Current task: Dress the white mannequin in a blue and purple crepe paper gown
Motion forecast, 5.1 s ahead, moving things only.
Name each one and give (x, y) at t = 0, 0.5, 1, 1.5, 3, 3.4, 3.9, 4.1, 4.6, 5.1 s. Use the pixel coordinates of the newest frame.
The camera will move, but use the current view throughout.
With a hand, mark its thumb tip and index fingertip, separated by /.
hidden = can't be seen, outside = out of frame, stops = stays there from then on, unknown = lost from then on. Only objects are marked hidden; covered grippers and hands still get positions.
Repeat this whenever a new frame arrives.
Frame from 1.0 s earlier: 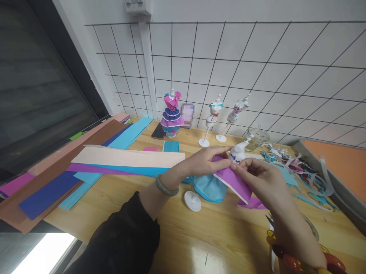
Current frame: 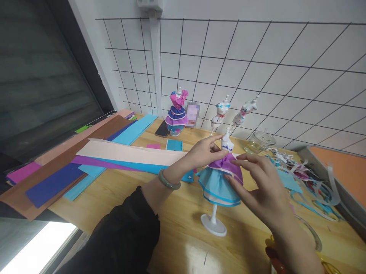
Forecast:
white mannequin with blue paper skirt: (220, 183) (220, 180) (218, 188) (212, 198) (223, 185) stops
purple crepe paper strip with white trim: (229, 167) (225, 162) (229, 177) (226, 187) (238, 182) stops
left hand: (230, 153)/(225, 135) (228, 148)/(219, 128) (233, 162)/(235, 131) (230, 163)/(239, 138) (236, 168)/(245, 152) (236, 167)/(244, 157) (237, 170)/(247, 157) (236, 170)/(248, 155) (236, 171)/(249, 152) (244, 169)/(249, 160)
right hand: (230, 175)/(232, 162) (229, 178)/(221, 172) (246, 162)/(237, 171) (245, 177)/(229, 187) (240, 169)/(238, 173) (239, 174)/(234, 174) (240, 174)/(234, 171) (240, 171)/(237, 172) (239, 169)/(240, 172) (238, 167)/(242, 172)

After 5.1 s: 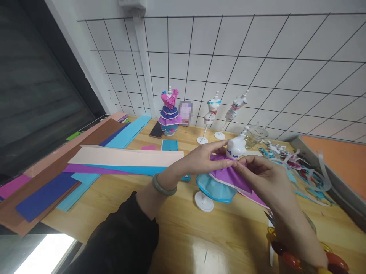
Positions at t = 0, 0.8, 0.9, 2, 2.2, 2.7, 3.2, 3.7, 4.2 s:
white mannequin with blue paper skirt: (218, 183) (210, 174) (210, 174) (212, 188) (210, 186) (206, 185) (208, 186) (206, 186) (215, 186)
purple crepe paper strip with white trim: (233, 177) (219, 162) (218, 161) (226, 179) (226, 179) (225, 178) (229, 185) (226, 182) (231, 180)
left hand: (236, 165)/(241, 155) (222, 146)/(221, 137) (222, 145)/(220, 136) (228, 162)/(231, 148) (228, 162)/(231, 148) (224, 160)/(229, 146) (226, 165)/(232, 147) (225, 163)/(231, 145) (229, 160)/(234, 145)
right hand: (230, 163)/(235, 167) (223, 174)/(219, 164) (224, 171)/(218, 164) (238, 161)/(234, 173) (235, 167)/(235, 178) (236, 169)/(232, 179) (238, 189)/(233, 186) (234, 182)/(236, 183) (228, 168)/(230, 173)

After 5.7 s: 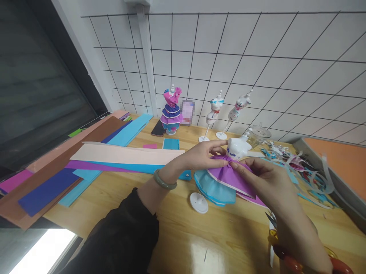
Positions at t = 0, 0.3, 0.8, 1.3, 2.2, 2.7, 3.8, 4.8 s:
right hand: (231, 164)/(234, 169) (231, 163)/(234, 168) (228, 166)/(233, 169) (228, 164)/(233, 171) (230, 166)/(231, 171) (238, 166)/(239, 169) (235, 169)/(230, 169) (232, 172)/(236, 171)

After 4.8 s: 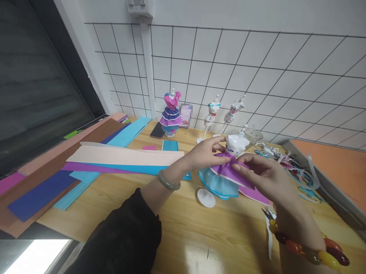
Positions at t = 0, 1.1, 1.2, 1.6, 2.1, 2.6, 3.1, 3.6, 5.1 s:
purple crepe paper strip with white trim: (233, 172) (235, 171) (235, 171) (234, 171) (232, 171) (232, 170) (232, 172) (234, 173) (240, 181)
right hand: (232, 167)/(235, 167) (234, 162)/(235, 162) (234, 161)/(235, 161) (233, 160)/(236, 161) (231, 161)/(236, 161) (232, 163)/(235, 165) (233, 163)/(234, 165) (236, 163)/(237, 166) (238, 167)/(238, 172)

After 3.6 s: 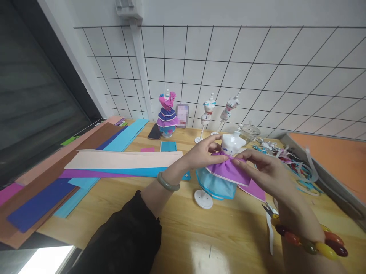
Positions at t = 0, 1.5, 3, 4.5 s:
purple crepe paper strip with white trim: (231, 171) (238, 179) (238, 178) (227, 159)
left hand: (231, 160)/(228, 138) (233, 161)/(233, 143) (233, 163)/(232, 141) (228, 149)/(221, 136)
right hand: (232, 161)/(234, 164) (235, 165)/(235, 170) (237, 167)/(234, 167) (234, 168)/(230, 158)

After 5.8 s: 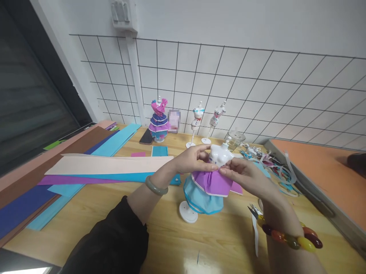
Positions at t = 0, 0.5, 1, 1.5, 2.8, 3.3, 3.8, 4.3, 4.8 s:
white mannequin with blue paper skirt: (205, 191) (205, 191) (206, 190) (205, 187) (203, 180) (204, 181) (204, 180) (203, 181) (201, 179)
purple crepe paper strip with white trim: (215, 182) (216, 182) (218, 181) (219, 179) (219, 178) (219, 177) (221, 175) (219, 176) (218, 175)
left hand: (220, 170)/(222, 154) (219, 169)/(220, 159) (221, 171)/(218, 159) (221, 168)/(220, 156) (214, 165)/(217, 149) (214, 166)/(218, 147) (214, 165)/(217, 148) (218, 162)/(217, 149) (212, 161)/(211, 137)
right hand: (219, 169)/(222, 175) (218, 170)/(221, 176) (218, 170)/(218, 175) (217, 167)/(223, 174) (218, 168)/(214, 170) (218, 164)/(220, 170) (218, 163)/(220, 169) (216, 162)/(218, 168) (216, 166)/(216, 170)

